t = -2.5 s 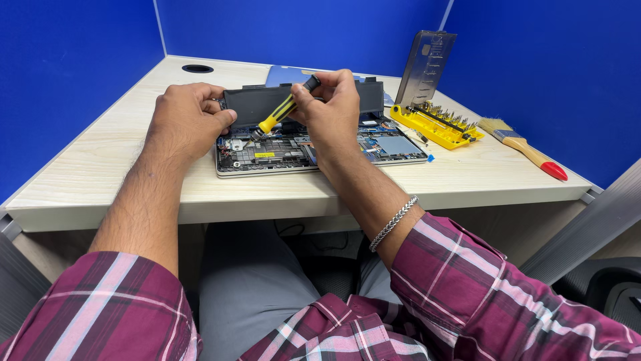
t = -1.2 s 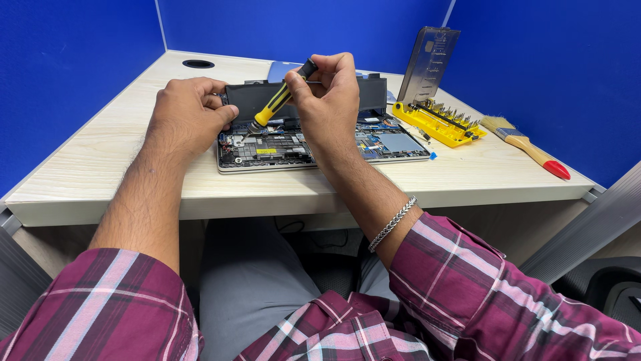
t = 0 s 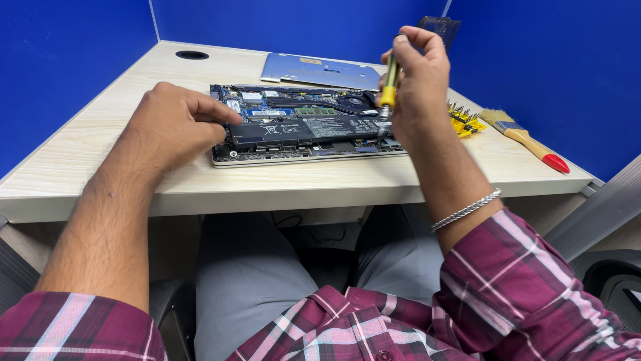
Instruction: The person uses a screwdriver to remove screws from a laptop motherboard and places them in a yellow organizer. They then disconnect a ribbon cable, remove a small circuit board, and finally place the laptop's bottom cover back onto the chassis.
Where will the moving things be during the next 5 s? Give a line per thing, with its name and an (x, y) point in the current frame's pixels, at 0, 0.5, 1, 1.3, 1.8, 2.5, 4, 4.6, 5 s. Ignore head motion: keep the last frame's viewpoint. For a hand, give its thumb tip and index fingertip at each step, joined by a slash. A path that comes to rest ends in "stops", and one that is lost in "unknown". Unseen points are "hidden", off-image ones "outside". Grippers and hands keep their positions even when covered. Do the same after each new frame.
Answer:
yellow and black screwdriver: (390, 85) (372, 114) (377, 114) (425, 112) (391, 107) (437, 94) (534, 127) (513, 124) (465, 122)
black laptop battery: (309, 128) (314, 127) (316, 130) (320, 125) (328, 129) (338, 140) stops
left hand: (220, 136)/(236, 119) (279, 147)/(269, 129) (278, 150)/(269, 137) (314, 135)/(295, 119) (323, 135)/(323, 131) (353, 137)/(338, 127) (462, 159)/(448, 145) (437, 154)/(422, 136) (418, 150)/(401, 134)
right hand: (400, 37)/(403, 32) (346, 137)/(345, 118) (356, 146)/(351, 122) (391, 106)/(391, 102) (384, 115)/(386, 93) (468, 84)/(462, 85) (518, 119)/(501, 127) (507, 116)/(502, 124) (475, 110)/(474, 125)

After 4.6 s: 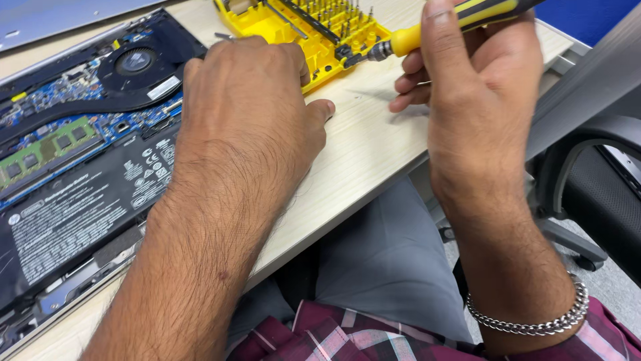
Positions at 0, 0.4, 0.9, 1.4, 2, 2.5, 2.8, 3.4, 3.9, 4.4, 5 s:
yellow and black screwdriver: (456, 20) (356, 37) (318, 54) (317, 57) (346, 39) (361, 32) (351, 42) (336, 44) (340, 44) (339, 47) (365, 42)
left hand: (329, 110)/(295, 80) (291, 119)/(250, 94) (293, 121)/(251, 109) (300, 117)/(257, 112) (293, 69)/(258, 86) (289, 77)/(262, 80) (269, 101)/(246, 83) (287, 106)/(250, 80) (302, 103)/(252, 78) (306, 107)/(252, 78) (304, 115)/(259, 98)
right hand: (439, 5)/(432, 20) (369, 5)/(377, 38) (327, 24)/(330, 46) (333, 34)/(339, 57) (386, 8)/(408, 50) (393, 7)/(397, 41) (381, 20)/(377, 44) (351, 20)/(355, 34) (361, 25)/(367, 34) (357, 29)/(362, 41) (389, 24)/(389, 37)

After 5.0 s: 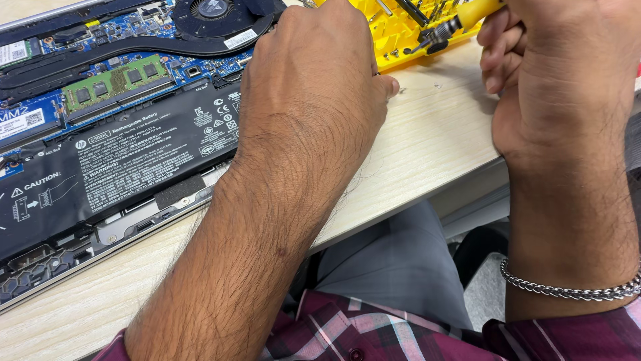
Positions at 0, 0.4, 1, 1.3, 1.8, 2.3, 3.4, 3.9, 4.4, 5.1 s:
yellow and black screwdriver: (477, 11) (477, 17) (493, 12) outside outside (528, 16) (527, 17) (447, 6) (379, 6) outside
left hand: (390, 85)/(344, 59) (361, 108)/(345, 93) (367, 95)/(344, 86) (365, 87)/(350, 74) (350, 78)/(332, 53) (365, 74)/(341, 43) (384, 76)/(363, 64) (336, 33)/(327, 63) (237, 74)/(232, 90) (98, 96)/(123, 118)
right hand: outside/(509, 8) outside/(510, 34) outside/(530, 37) outside/(536, 9) outside/(585, 17) (602, 28)/(558, 64) (572, 17)/(546, 57) (522, 3)/(489, 47) outside/(405, 46) outside

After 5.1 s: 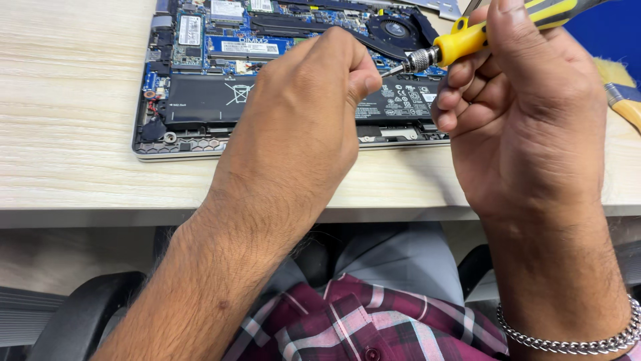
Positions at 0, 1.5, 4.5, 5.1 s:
yellow and black screwdriver: (486, 34) (533, 30) outside outside
left hand: (370, 66)/(359, 85) (424, 115)/(411, 87) (396, 116)/(364, 74) (396, 117)/(361, 75)
right hand: (519, 15)/(485, 49) (561, 4)/(550, 15) outside outside

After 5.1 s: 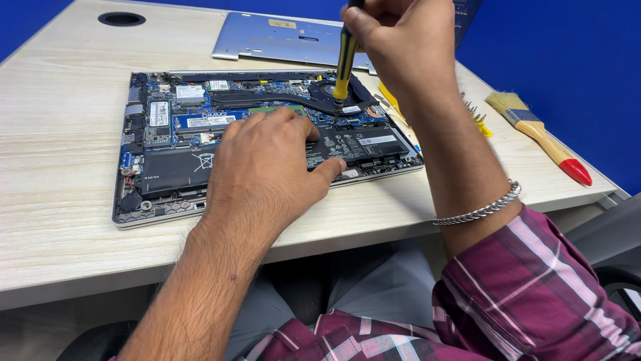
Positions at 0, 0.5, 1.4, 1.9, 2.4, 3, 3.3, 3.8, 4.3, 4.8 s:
yellow and black screwdriver: (347, 56) (353, 60) (343, 56) (419, 39) (512, 111) (509, 109) (496, 106) (500, 103) (499, 106) (495, 107)
left hand: (341, 169)/(309, 137) (339, 171)/(309, 138) (333, 171)/(301, 144) (320, 166)/(286, 143) (379, 176)/(362, 155) (411, 196)/(395, 168) (413, 201)/(396, 170) (411, 203)/(395, 170) (408, 204)/(389, 172) (428, 139)/(409, 115)
right hand: (343, 16)/(361, 13) (339, 14)/(360, 0) (340, 14)/(358, 2) (407, 49)/outside (495, 112)/(584, 80) (497, 106)/(575, 84) (488, 108)/(562, 79) (483, 106)/(553, 80) (483, 105)/(555, 76) (489, 105)/(550, 85)

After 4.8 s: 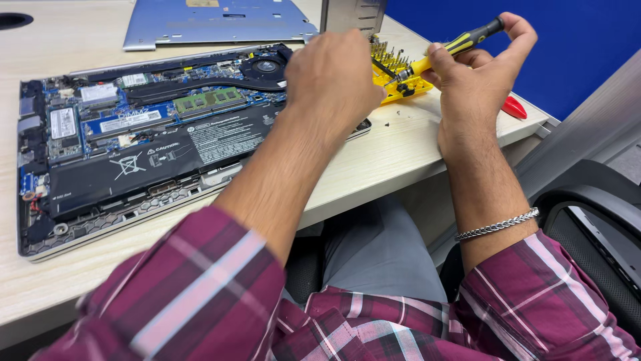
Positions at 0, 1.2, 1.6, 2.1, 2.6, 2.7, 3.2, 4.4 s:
yellow and black screwdriver: (446, 51) (451, 52) (453, 51) (454, 28) outside outside outside (235, 34)
left hand: (380, 95)/(357, 72) (385, 92)/(368, 71) (380, 93)/(364, 75) (379, 50)/(379, 53) (268, 26)/(275, 19) (249, 25)/(257, 18) (172, 47)/(189, 39) (47, 144)/(36, 124)
right hand: (439, 49)/(497, 18) (439, 49)/(500, 22) (441, 50)/(502, 24) (452, 19)/(506, 6) outside outside outside (212, 13)/outside

